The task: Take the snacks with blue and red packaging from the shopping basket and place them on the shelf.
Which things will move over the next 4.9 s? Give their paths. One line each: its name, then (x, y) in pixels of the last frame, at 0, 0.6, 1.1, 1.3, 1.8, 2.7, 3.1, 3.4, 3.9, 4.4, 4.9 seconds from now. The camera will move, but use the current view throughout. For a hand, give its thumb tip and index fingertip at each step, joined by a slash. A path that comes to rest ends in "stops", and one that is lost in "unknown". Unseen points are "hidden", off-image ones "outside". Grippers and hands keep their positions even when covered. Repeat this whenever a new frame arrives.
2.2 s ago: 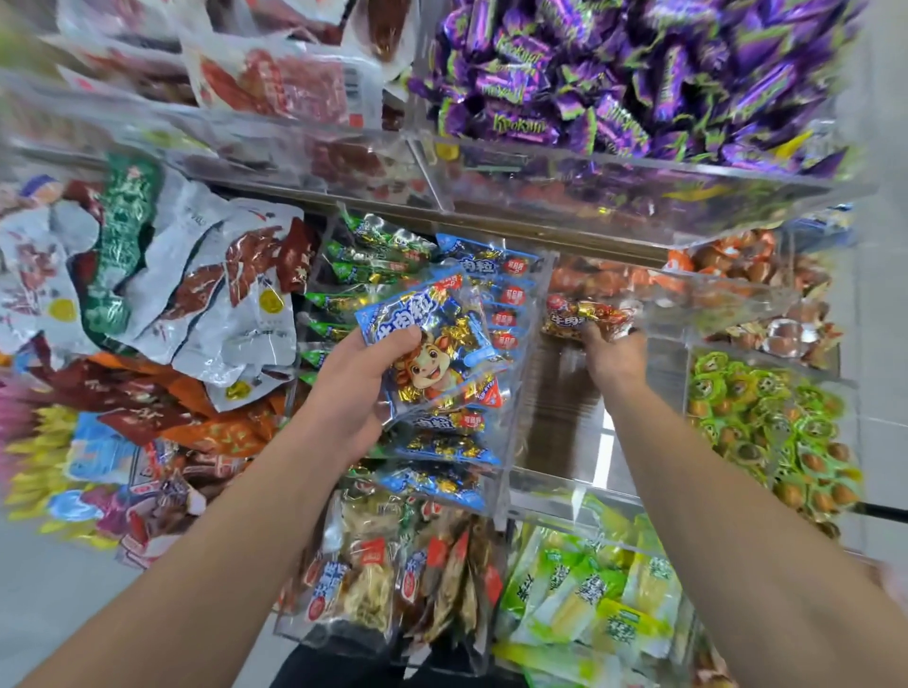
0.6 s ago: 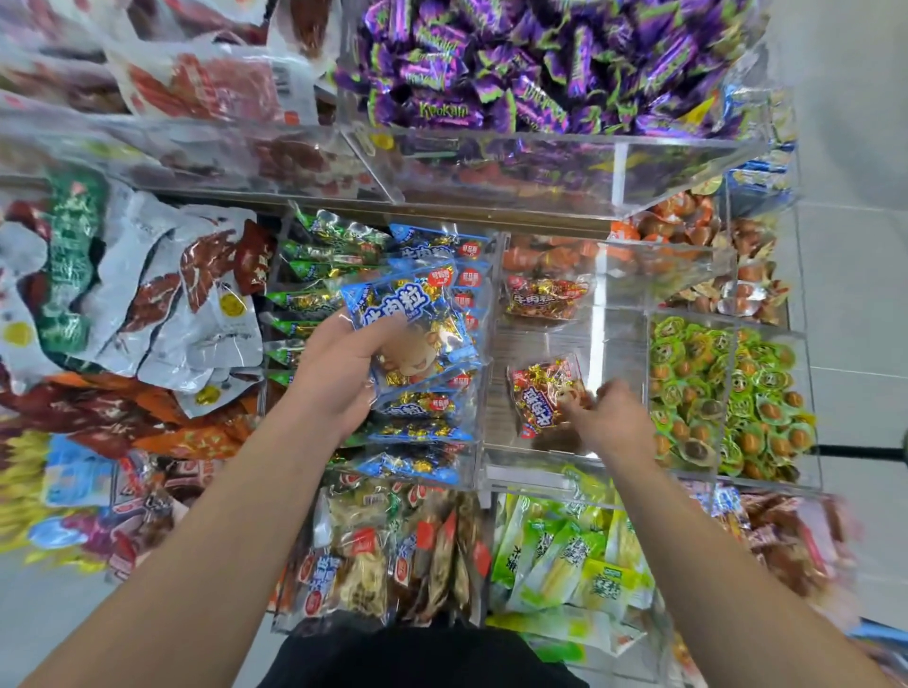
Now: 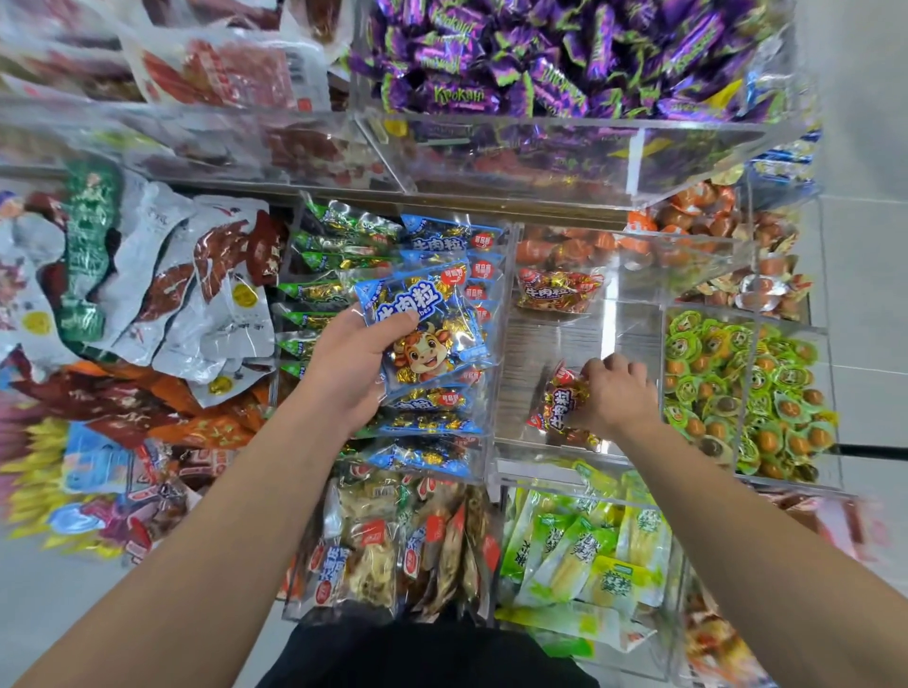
blue beef cube snack packet: (421, 326) (424, 328) (424, 330) (419, 331) (426, 336) (458, 422) (421, 439) (393, 440) (410, 437) (414, 435) (410, 465)
red beef cube snack packet: (565, 403) (562, 307) stops
left hand: (410, 317)/(411, 312) (412, 322)/(418, 318) (410, 323)/(414, 318) (409, 324)/(411, 318) (413, 334)/(415, 310) (372, 461)/(380, 435) (365, 483)/(381, 448) (364, 477)/(369, 451) (378, 471)/(379, 457) (375, 456)/(377, 452) (369, 482)/(364, 443)
right hand: (561, 418)/(589, 373) (562, 331)/(585, 316) (535, 317)/(571, 298) (537, 317)/(582, 296) (572, 322)/(585, 313) (501, 418)/(505, 384) (453, 440)/(453, 409) (421, 449)/(426, 419) (435, 450)/(437, 415) (435, 430)/(435, 418) (456, 473)/(466, 427)

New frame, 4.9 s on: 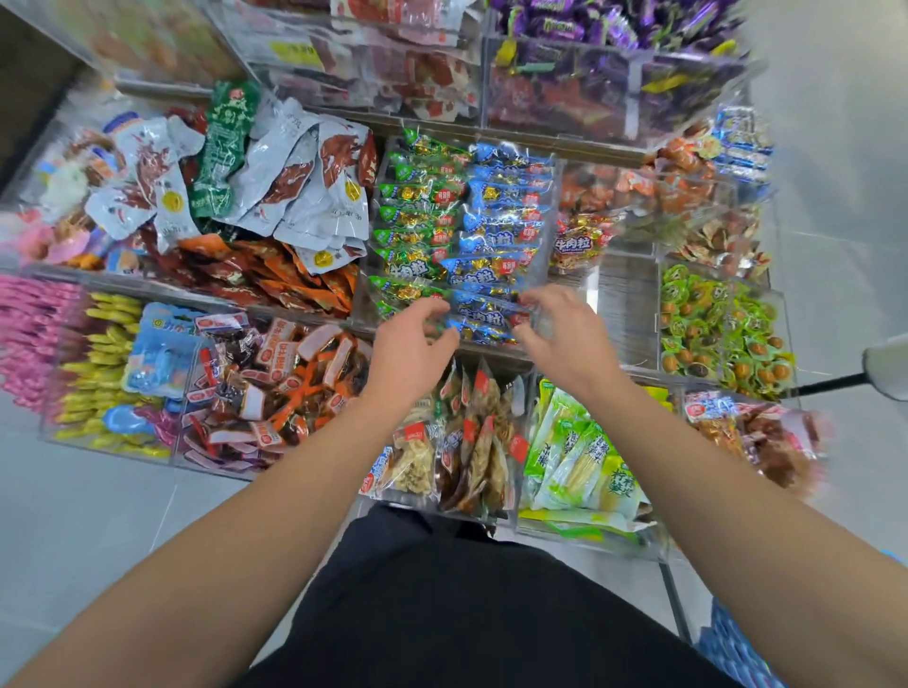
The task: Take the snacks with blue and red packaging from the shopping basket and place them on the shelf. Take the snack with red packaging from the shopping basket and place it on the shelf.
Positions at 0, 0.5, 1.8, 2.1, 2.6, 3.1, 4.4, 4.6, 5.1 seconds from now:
red beef cube snack packet: hidden hidden hidden outside outside outside (852, 647) (848, 634) (879, 652)
left hand: (453, 325)/(446, 301) (461, 490)/(461, 473) outside outside (860, 679)/outside outside (882, 653)/(860, 646) (868, 641)/(873, 640) outside/(897, 670)
right hand: (518, 325)/(524, 296) (522, 537)/(535, 517) outside outside outside outside outside outside outside

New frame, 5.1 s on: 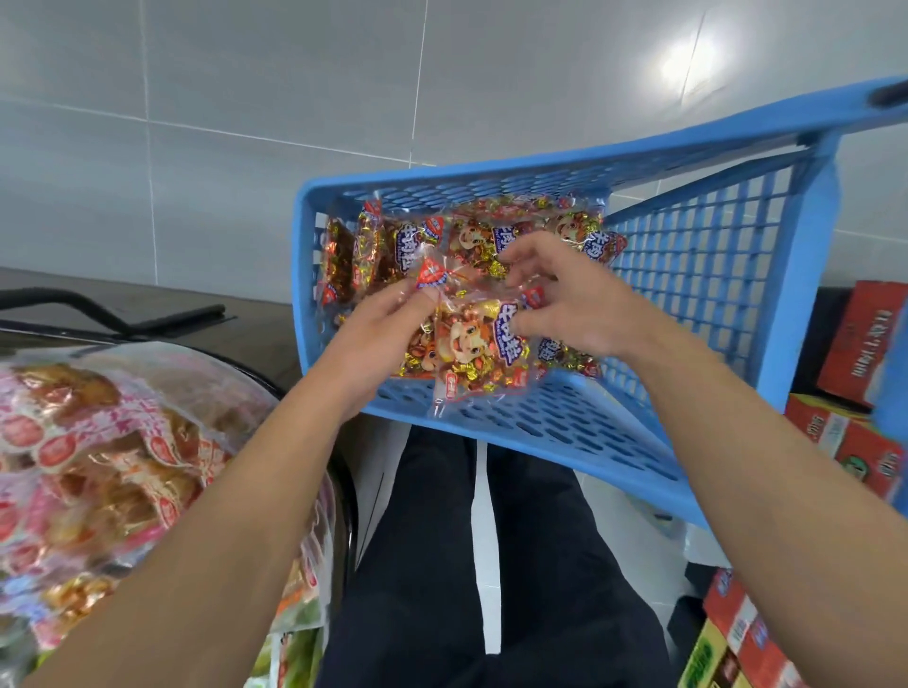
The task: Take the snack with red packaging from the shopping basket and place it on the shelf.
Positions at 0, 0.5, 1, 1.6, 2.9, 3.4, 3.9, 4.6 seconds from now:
red beef cube snack packet: (421, 323) (427, 329) (385, 312) (368, 551) hidden hidden hidden hidden
red beef cube snack packet: (484, 345) (454, 349) (399, 323) outside hidden outside outside outside
red beef cube snack packet: (485, 243) (485, 243) (483, 246) (637, 420) outside outside outside outside
left hand: (443, 292)/(453, 279) (463, 345)/(460, 310) (414, 323)/(399, 299) (392, 561)/(365, 534) outside outside outside outside
right hand: (507, 329)/(494, 266) (451, 319)/(458, 281) (495, 253)/(513, 258) (703, 400)/(690, 388) outside outside outside outside

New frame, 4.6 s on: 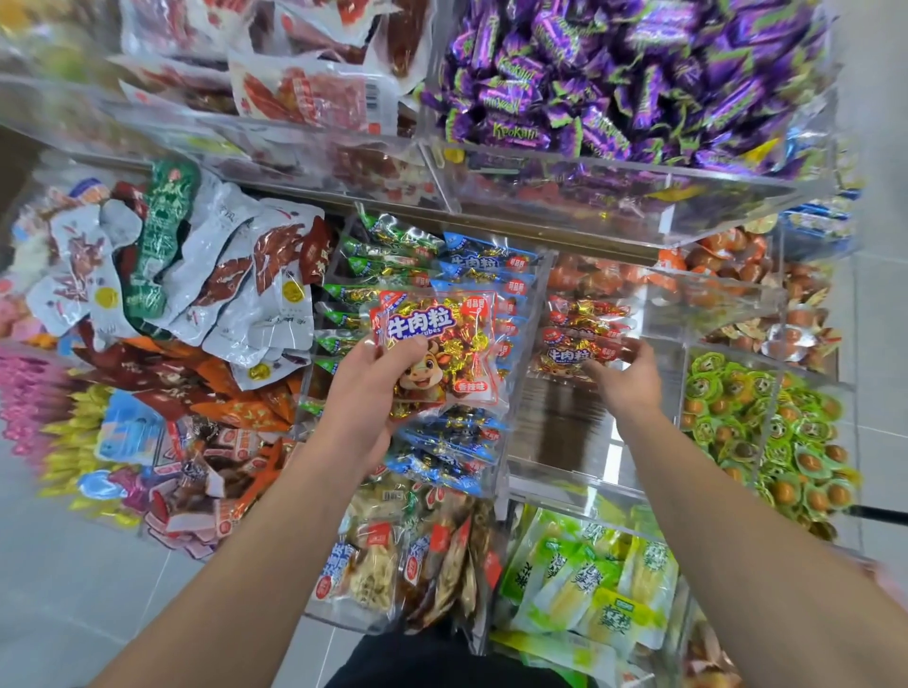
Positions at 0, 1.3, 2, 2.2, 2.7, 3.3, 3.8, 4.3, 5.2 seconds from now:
red beef cube snack packet: hidden (461, 357) (462, 362) (512, 377) (606, 408) (564, 391) stops
red beef cube snack packet: (437, 349) (584, 382) (576, 378) (576, 378) (576, 378) (576, 378) (576, 378) hidden hidden
left hand: (426, 343)/(419, 343) (457, 346)/(453, 334) (457, 351)/(457, 339) (500, 369)/(511, 352) (486, 386)/(473, 332) (484, 403)/(472, 350) (482, 398)/(469, 343) (566, 624)/(577, 569) outside
right hand: (581, 359)/(623, 341) (598, 388)/(606, 383) (603, 383)/(623, 379) (580, 372)/(568, 371) (623, 417)/(632, 410) (581, 396)/(605, 389) (582, 412)/(629, 400) outside/(657, 677) outside

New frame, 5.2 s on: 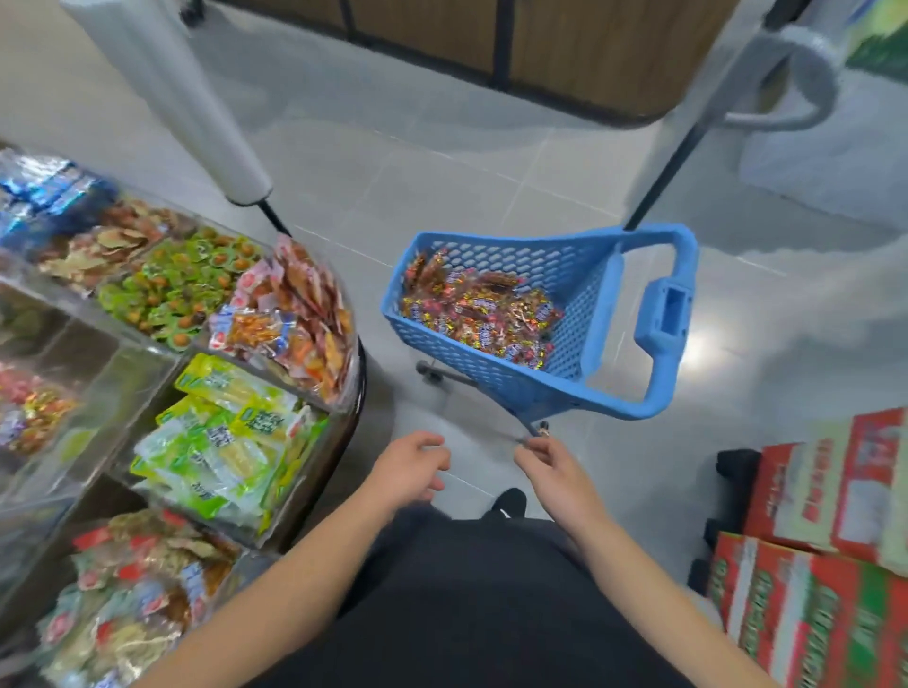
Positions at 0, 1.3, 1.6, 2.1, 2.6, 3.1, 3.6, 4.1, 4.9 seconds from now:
red beef cube snack packet: hidden (517, 354) (522, 326) (486, 304) (436, 297) (450, 290) (435, 279) (418, 271) (299, 344)
red beef cube snack packet: hidden (483, 285) (483, 285) (483, 285) (490, 304) (481, 309) (452, 287) (436, 279) (335, 333)
red beef cube snack packet: hidden hidden hidden hidden hidden (491, 269) (489, 280) (505, 286) (426, 275)
left hand: (441, 458)/(445, 442) (468, 310)/(472, 312) (472, 307)/(475, 305) (479, 301)/(472, 299) (430, 301)/(428, 289) (449, 286)/(456, 280) (443, 276)/(444, 276) (424, 271)/(424, 269) (301, 336)/(301, 340)
right hand: (515, 451)/(522, 441) (511, 350)/(529, 350) (528, 323)/(535, 321) (485, 289)/(483, 287) (492, 305)/(505, 311) (492, 305)/(492, 294) (497, 262)/(507, 273) (507, 289)/(513, 291) (435, 258)/(430, 268)

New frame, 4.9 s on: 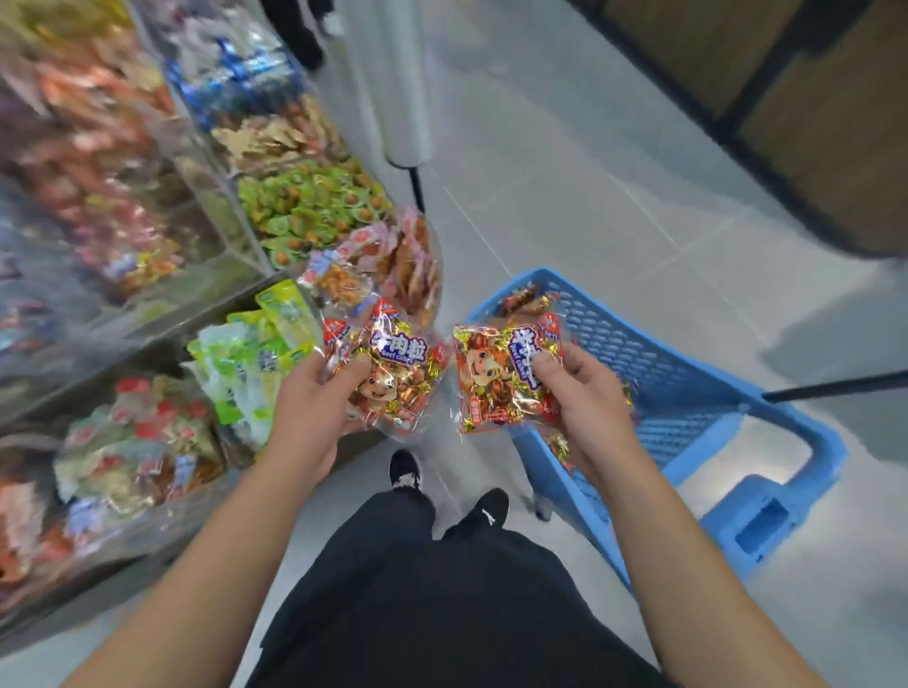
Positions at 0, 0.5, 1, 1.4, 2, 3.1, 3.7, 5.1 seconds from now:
red beef cube snack packet: (355, 362) (18, 490) outside outside outside outside outside outside
red beef cube snack packet: (393, 366) (90, 461) outside outside outside outside outside (122, 273)
red beef cube snack packet: (508, 373) (186, 434) outside outside (115, 268) (147, 272) (147, 275) (105, 262)
left hand: (361, 353)/(357, 360) (25, 473)/(34, 474) outside outside outside outside outside outside
right hand: (529, 360)/(519, 358) (207, 402)/(205, 383) outside/(31, 354) (20, 197)/(19, 195) (122, 256)/(124, 260) (148, 280)/(159, 269) (156, 269)/(167, 265) (133, 254)/(137, 249)

